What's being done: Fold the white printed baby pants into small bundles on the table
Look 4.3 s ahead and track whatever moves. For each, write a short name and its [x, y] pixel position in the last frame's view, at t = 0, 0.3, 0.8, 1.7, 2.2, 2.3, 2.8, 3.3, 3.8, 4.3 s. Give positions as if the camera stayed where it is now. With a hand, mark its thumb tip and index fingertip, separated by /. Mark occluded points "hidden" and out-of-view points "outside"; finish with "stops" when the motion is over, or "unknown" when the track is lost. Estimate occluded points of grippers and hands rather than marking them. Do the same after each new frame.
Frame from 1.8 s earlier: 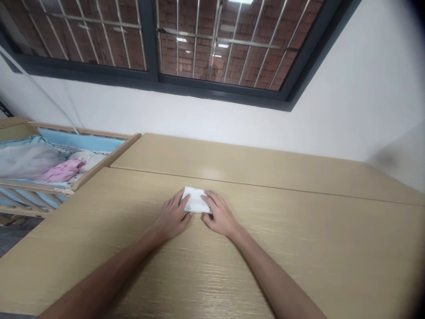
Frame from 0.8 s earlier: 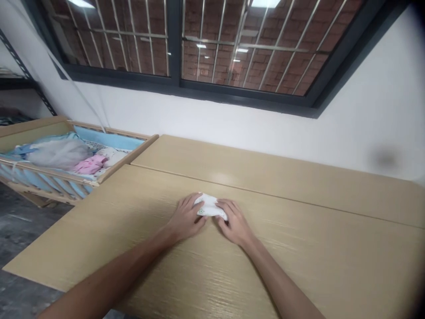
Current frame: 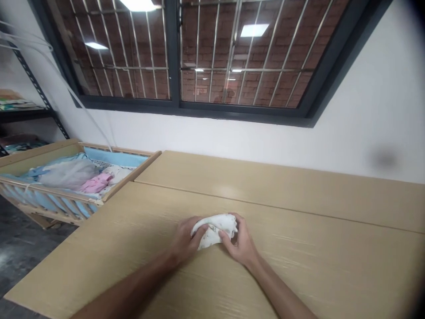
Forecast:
white printed baby pants: [215, 229] [216, 235] [218, 241] [221, 245] stops
left hand: [206, 224]/[208, 223] [210, 226]/[206, 220] [210, 237]/[208, 221] [210, 255]/[212, 236] [211, 255]/[214, 242] [211, 255]/[214, 242] [212, 256]/[214, 243] [212, 255]/[215, 244] [211, 255]/[214, 246] [210, 247]/[211, 239]
right hand: [222, 230]/[229, 213] [228, 223]/[229, 214] [225, 221]/[223, 220] [228, 216]/[227, 221] [229, 217]/[226, 222] stops

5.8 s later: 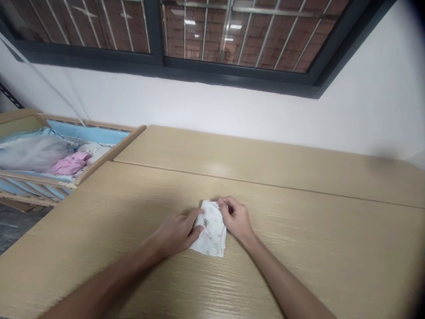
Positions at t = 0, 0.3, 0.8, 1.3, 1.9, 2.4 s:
white printed baby pants: [211, 229] [211, 229] [210, 231] [206, 238] stops
left hand: [200, 226]/[202, 212] [200, 228]/[202, 212] [201, 228]/[202, 209] [200, 225]/[207, 212] [198, 222]/[204, 212] [197, 217]/[201, 215]
right hand: [220, 200]/[217, 204] [219, 201]/[217, 205] [219, 201]/[216, 205] [216, 210]/[211, 211] [220, 213]/[213, 215] [217, 209]/[212, 214]

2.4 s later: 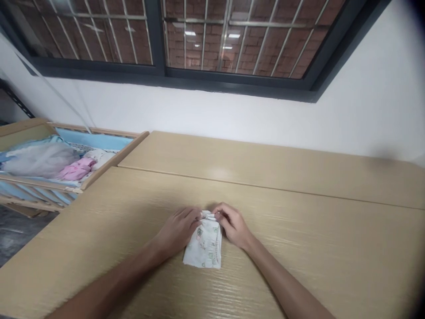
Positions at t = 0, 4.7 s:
white printed baby pants: [204, 240] outside
left hand: [198, 220]/[202, 218] [122, 237]/[125, 223]
right hand: [218, 212]/[213, 216] [309, 280]/[287, 266]

